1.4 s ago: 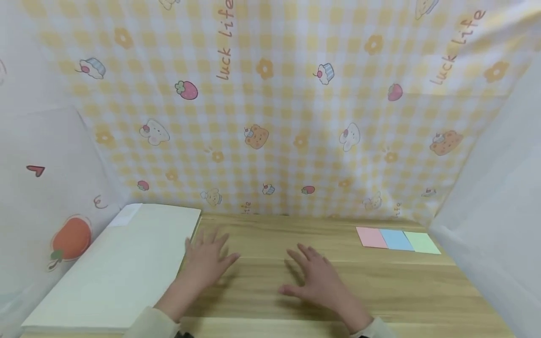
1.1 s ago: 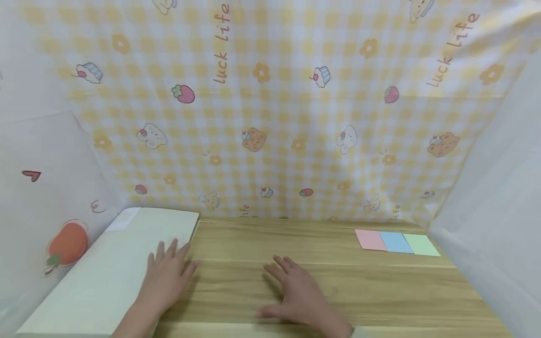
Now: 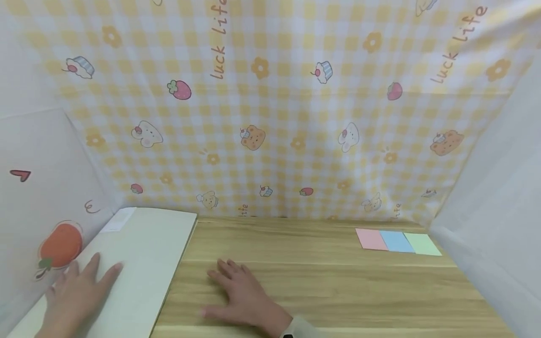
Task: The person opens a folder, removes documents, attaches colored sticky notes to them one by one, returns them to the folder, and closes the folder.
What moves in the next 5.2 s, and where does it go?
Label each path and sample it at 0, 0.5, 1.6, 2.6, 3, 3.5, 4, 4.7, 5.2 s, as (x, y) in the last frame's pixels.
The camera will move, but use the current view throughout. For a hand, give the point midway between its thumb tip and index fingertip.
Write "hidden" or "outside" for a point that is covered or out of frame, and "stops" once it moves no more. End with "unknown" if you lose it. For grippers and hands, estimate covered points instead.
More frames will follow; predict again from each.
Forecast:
pale green folder: (118, 269) (123, 271) (153, 275) (171, 276) (187, 278) (208, 280) (229, 280) (261, 279) (288, 277)
left hand: (100, 261) (101, 264) (131, 270) (136, 275) (154, 280) (179, 284) (201, 285) (234, 285) (264, 285)
right hand: (200, 292) (177, 299) (170, 299) (181, 300) (200, 304) (226, 303) (245, 303) (280, 297) (307, 285)

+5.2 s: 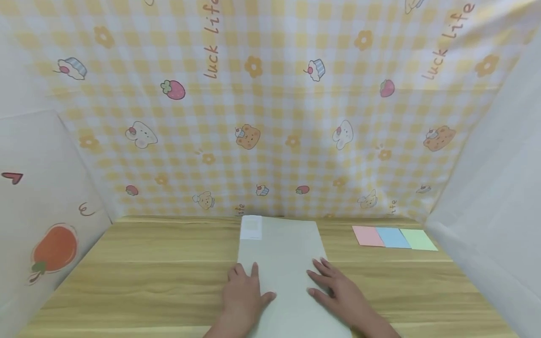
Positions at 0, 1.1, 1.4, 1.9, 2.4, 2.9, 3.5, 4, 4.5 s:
pale green folder: (285, 275) (290, 272) (291, 272) (292, 271) (292, 267) (285, 262) (266, 271) (247, 270) (244, 271)
left hand: (262, 283) (294, 310) (296, 315) (297, 309) (292, 299) (273, 291) (230, 289) (206, 298) unknown
right hand: (304, 283) (313, 274) (315, 270) (347, 250) (327, 276) (313, 279) stops

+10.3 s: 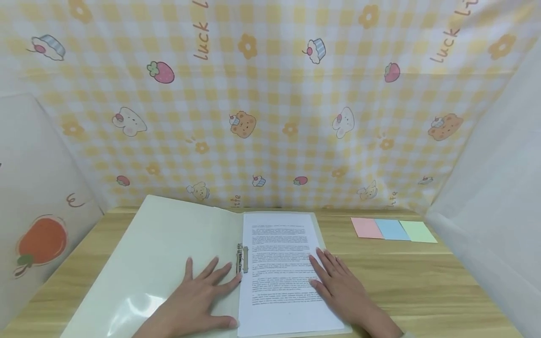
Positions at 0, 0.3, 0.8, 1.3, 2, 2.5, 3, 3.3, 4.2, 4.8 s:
left hand: (237, 301) (236, 299) (231, 283) (223, 261) (228, 242) (234, 238) (231, 242) (222, 262) (219, 307) (231, 315)

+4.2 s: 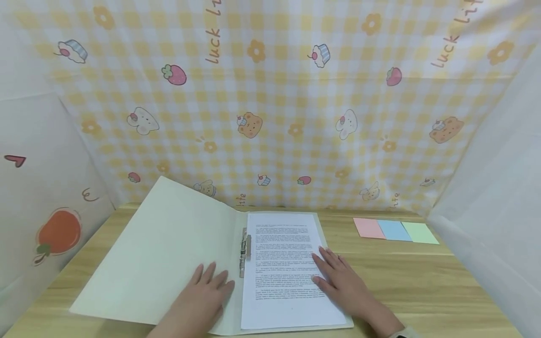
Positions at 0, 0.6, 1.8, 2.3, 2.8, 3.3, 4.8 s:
pale green folder: (237, 265) (237, 266) (226, 265) (207, 266) (197, 264) (195, 264) (141, 257)
stack of printed documents: (286, 265) (287, 265) (297, 268) (299, 266) (297, 266) (295, 266) (306, 258)
left hand: (224, 299) (236, 307) (225, 306) (205, 305) (204, 301) (223, 309) (163, 291)
right hand: (310, 268) (303, 279) (284, 306) (285, 304) (282, 305) (279, 303) (290, 292)

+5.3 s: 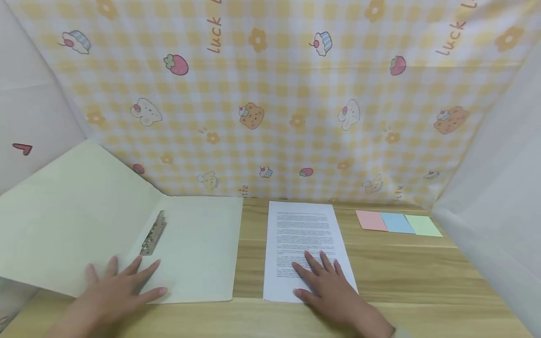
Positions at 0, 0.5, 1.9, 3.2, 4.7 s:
left hand: (156, 276) (151, 281) (268, 231) (272, 240) unknown
right hand: (290, 280) (287, 283) (286, 282) (340, 233) (367, 225)

